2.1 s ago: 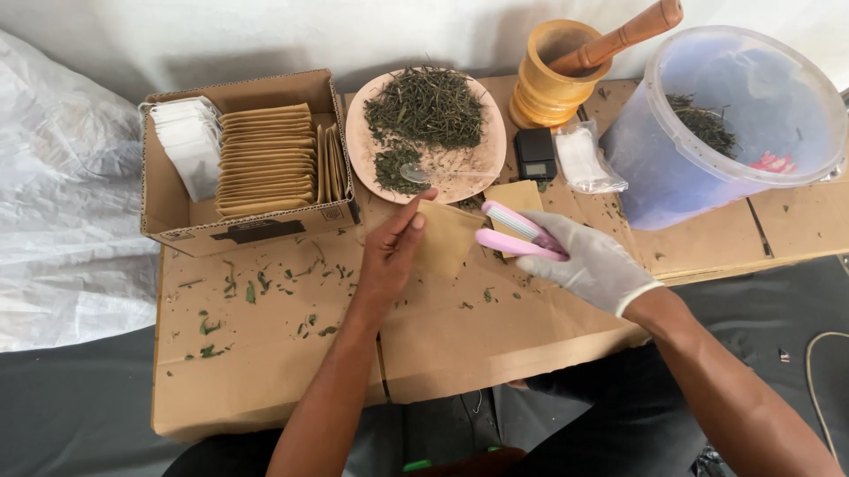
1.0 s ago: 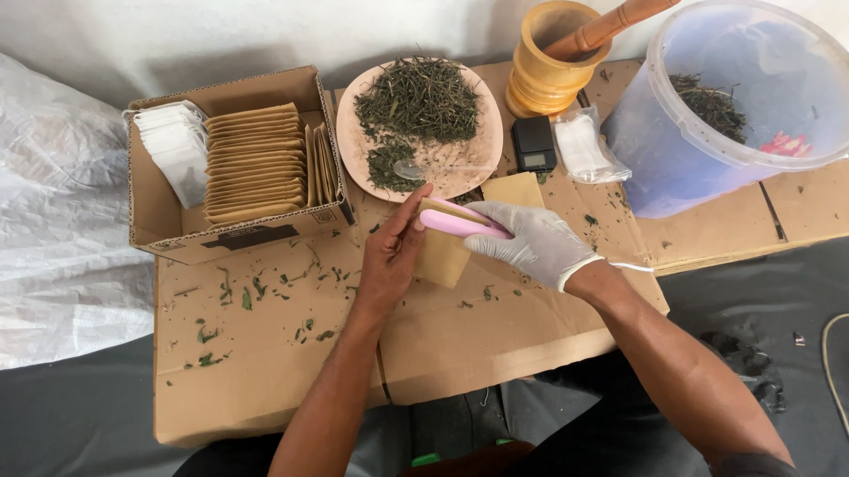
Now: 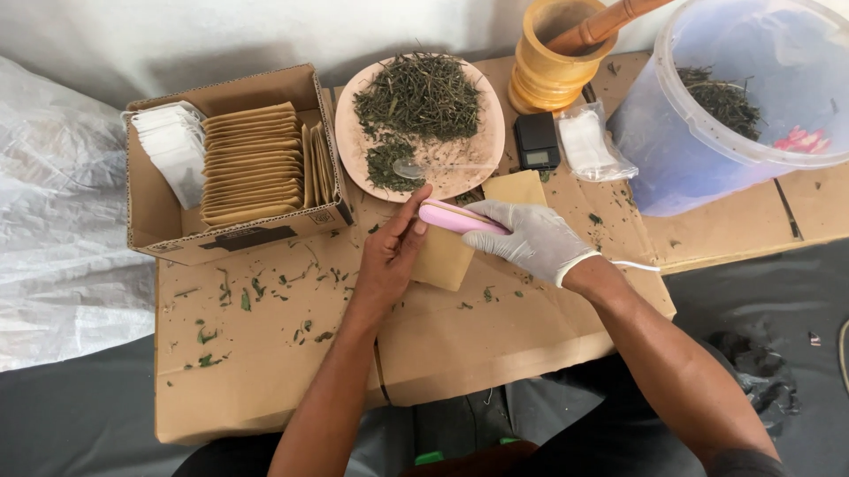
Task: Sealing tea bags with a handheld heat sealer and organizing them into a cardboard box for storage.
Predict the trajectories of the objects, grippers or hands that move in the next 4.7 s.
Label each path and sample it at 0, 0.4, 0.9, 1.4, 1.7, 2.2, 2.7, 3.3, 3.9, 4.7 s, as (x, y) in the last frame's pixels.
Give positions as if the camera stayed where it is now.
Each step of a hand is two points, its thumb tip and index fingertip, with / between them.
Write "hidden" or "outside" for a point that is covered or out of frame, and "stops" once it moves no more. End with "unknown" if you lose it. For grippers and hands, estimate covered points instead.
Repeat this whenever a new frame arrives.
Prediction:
left hand: (422, 224)/(425, 187) (421, 225)/(427, 189) (443, 240)/(443, 213) (439, 238)/(442, 216) (438, 237)/(441, 214) (436, 236)/(437, 212) (438, 237)/(438, 212) (441, 236)/(437, 200) (426, 222)/(438, 218) (429, 223)/(441, 212)
right hand: (458, 240)/(460, 214) (463, 241)/(463, 216) (467, 253)/(465, 219) (472, 253)/(467, 220) (470, 253)/(465, 221) (466, 254)/(460, 218) (460, 251)/(457, 219) (458, 243)/(460, 212) (468, 237)/(472, 208) (471, 234)/(475, 205)

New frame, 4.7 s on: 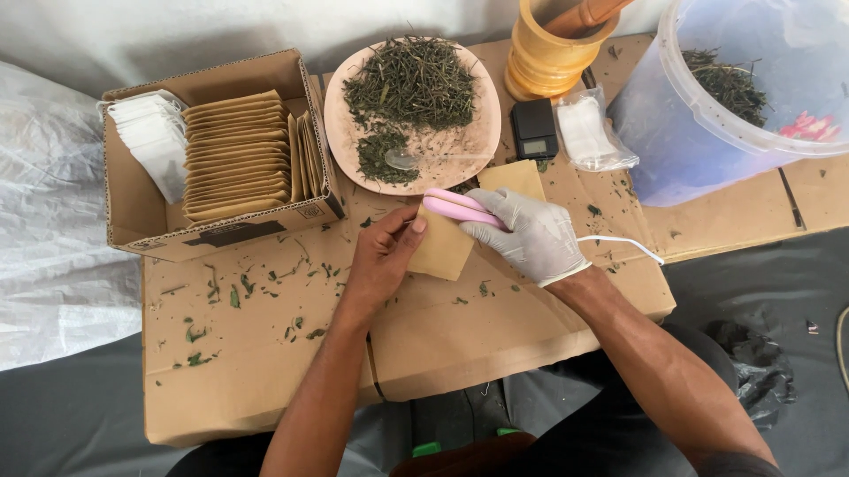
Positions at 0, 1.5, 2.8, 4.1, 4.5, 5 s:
right hand: (466, 228)/(470, 198) (467, 225)/(471, 194) (468, 225)/(473, 195) (475, 221)/(469, 224) (476, 220)/(463, 223) (477, 223)/(466, 233)

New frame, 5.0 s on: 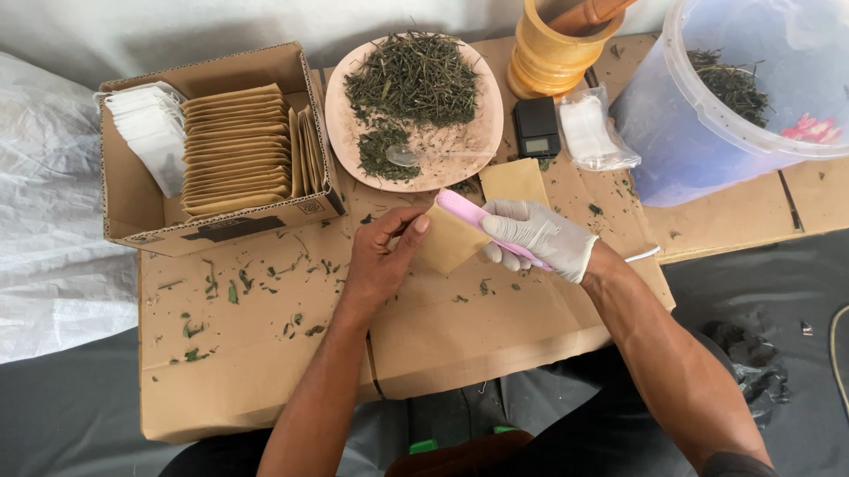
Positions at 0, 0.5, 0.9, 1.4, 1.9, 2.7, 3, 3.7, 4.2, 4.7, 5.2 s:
pink handheld heat sealer: (494, 228) (493, 228) (493, 228) (493, 226) (493, 222) (496, 217) (496, 216) (493, 215) (497, 216) (566, 197) (615, 208)
brown paper pouch: (448, 236) (448, 236) (448, 236) (447, 240) (446, 240) (445, 239) (444, 238) (443, 236) (444, 237) (438, 222) (434, 219)
left hand: (419, 217)/(435, 216) (421, 219)/(435, 215) (421, 219)/(435, 214) (422, 217)/(436, 214) (419, 215)/(434, 211) (421, 215)/(434, 212) (422, 214)/(435, 209) (423, 214)/(434, 207) (422, 213)/(435, 211) (410, 204)/(421, 200) (400, 203)/(412, 198)
right hand: (478, 221)/(467, 231) (477, 219)/(470, 233) (480, 219)/(469, 233) (475, 221)/(474, 229) (467, 226)/(473, 224) (472, 228)/(485, 206) (472, 229)/(483, 204) (471, 229)/(482, 202) (470, 231)/(483, 203) (527, 216)/(540, 167) (581, 218)/(605, 183)

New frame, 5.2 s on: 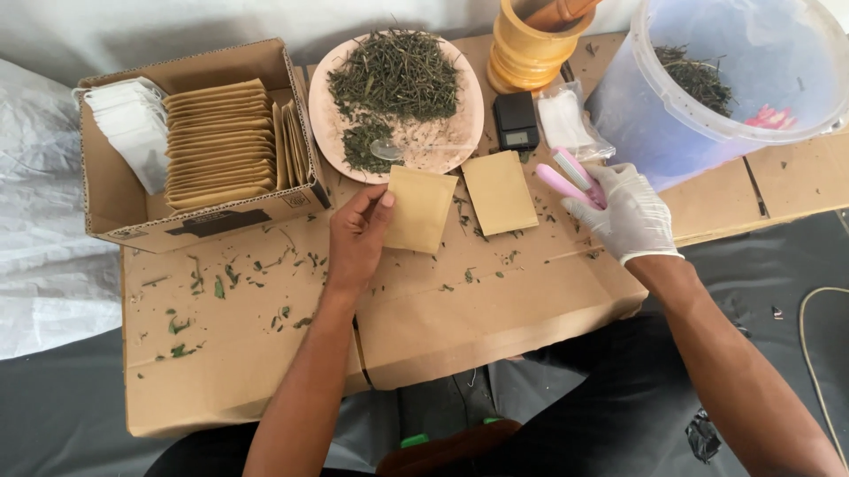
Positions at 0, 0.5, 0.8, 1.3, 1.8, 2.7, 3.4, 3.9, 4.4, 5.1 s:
brown paper pouch: (418, 209) (414, 204) (411, 201) (417, 183) (415, 191) (237, 68) (217, 74) (220, 85) hidden hidden
left hand: (384, 194)/(397, 189) (383, 194)/(391, 186) (378, 195)/(384, 182) (373, 186)/(387, 176) (358, 201)/(332, 152) (193, 72)/(202, 53) (182, 60)/(186, 70) (181, 81)/(198, 92) (266, 79)/(223, 87) (269, 47)/(230, 104)
right hand: (560, 207)/(582, 173) (563, 211)/(579, 184) (559, 205)/(568, 170) (459, 206)/(459, 186) (443, 199)/(449, 193) (453, 196)/(458, 142) (458, 238)/(452, 205) (458, 240)/(451, 208) (452, 241)/(439, 215) (452, 241)/(440, 218)

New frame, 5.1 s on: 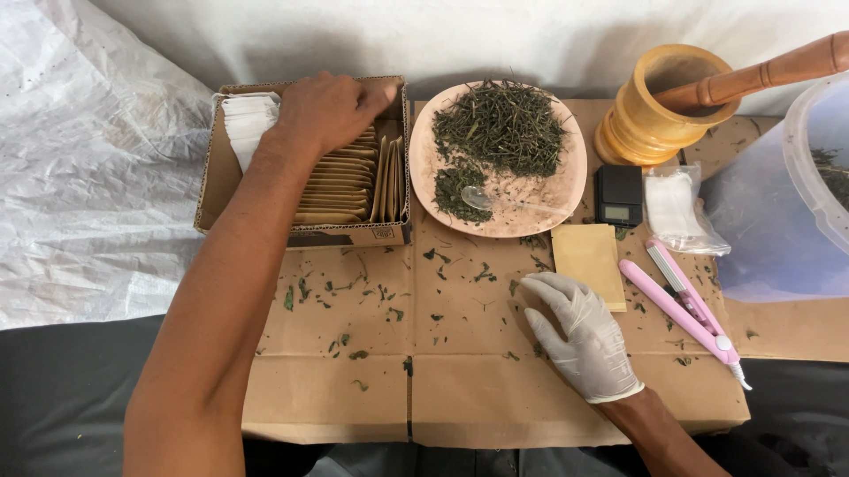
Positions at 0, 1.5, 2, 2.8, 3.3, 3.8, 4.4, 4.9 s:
white tea bag: hidden hidden hidden hidden (256, 140) (346, 158) (527, 297) (539, 304)
left hand: (393, 85)/(342, 129) (246, 152)/(244, 133) (242, 163)/(252, 139) (252, 137)/(235, 124) (233, 111)/(223, 109) (335, 148)/(343, 117) (509, 271)/(534, 271) (523, 296)/(519, 278)
right hand: (530, 310)/(523, 282) (523, 319)/(515, 291) (523, 318)/(514, 291) (523, 318)/(514, 290) (524, 317)/(517, 290) (524, 316)/(523, 278) (514, 316)/(539, 279) (553, 285)/(556, 278)

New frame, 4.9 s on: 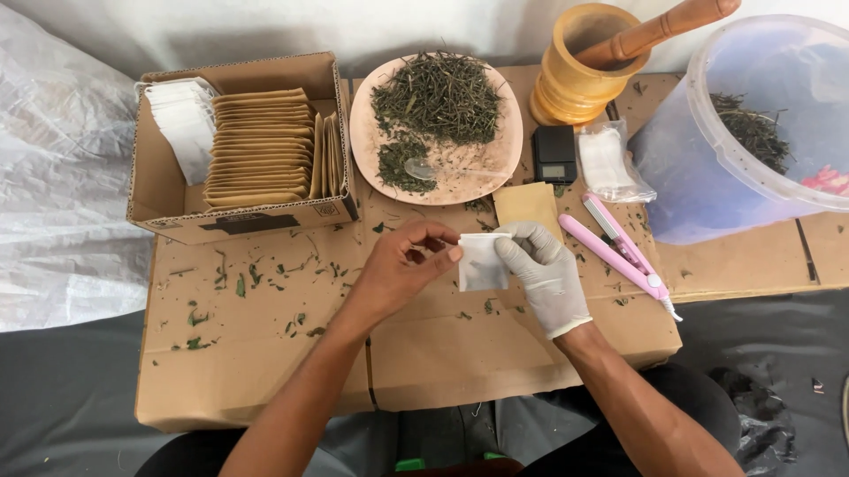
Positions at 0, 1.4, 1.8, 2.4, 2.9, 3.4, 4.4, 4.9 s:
pink handheld heat sealer: (620, 250) (619, 251) (647, 266) (520, 273) (509, 268) (506, 269) (495, 256) (495, 260)
white tea bag: (483, 261) (438, 230) (448, 238) (467, 259) (466, 267) (466, 272) (452, 260) (450, 264)
left hand: (464, 253)/(461, 238) (421, 226)/(424, 220) (428, 241)/(430, 231) (450, 254)/(452, 248) (452, 254)/(456, 251) (455, 256)/(458, 252) (454, 265)/(449, 226) (458, 265)/(457, 239)
right hand: (496, 243)/(499, 236) (600, 265)/(629, 227) (626, 273)/(641, 239) (484, 295)/(497, 242) (472, 282)/(482, 244) (471, 280)/(482, 243) (463, 267)/(472, 235) (463, 271)/(470, 236)

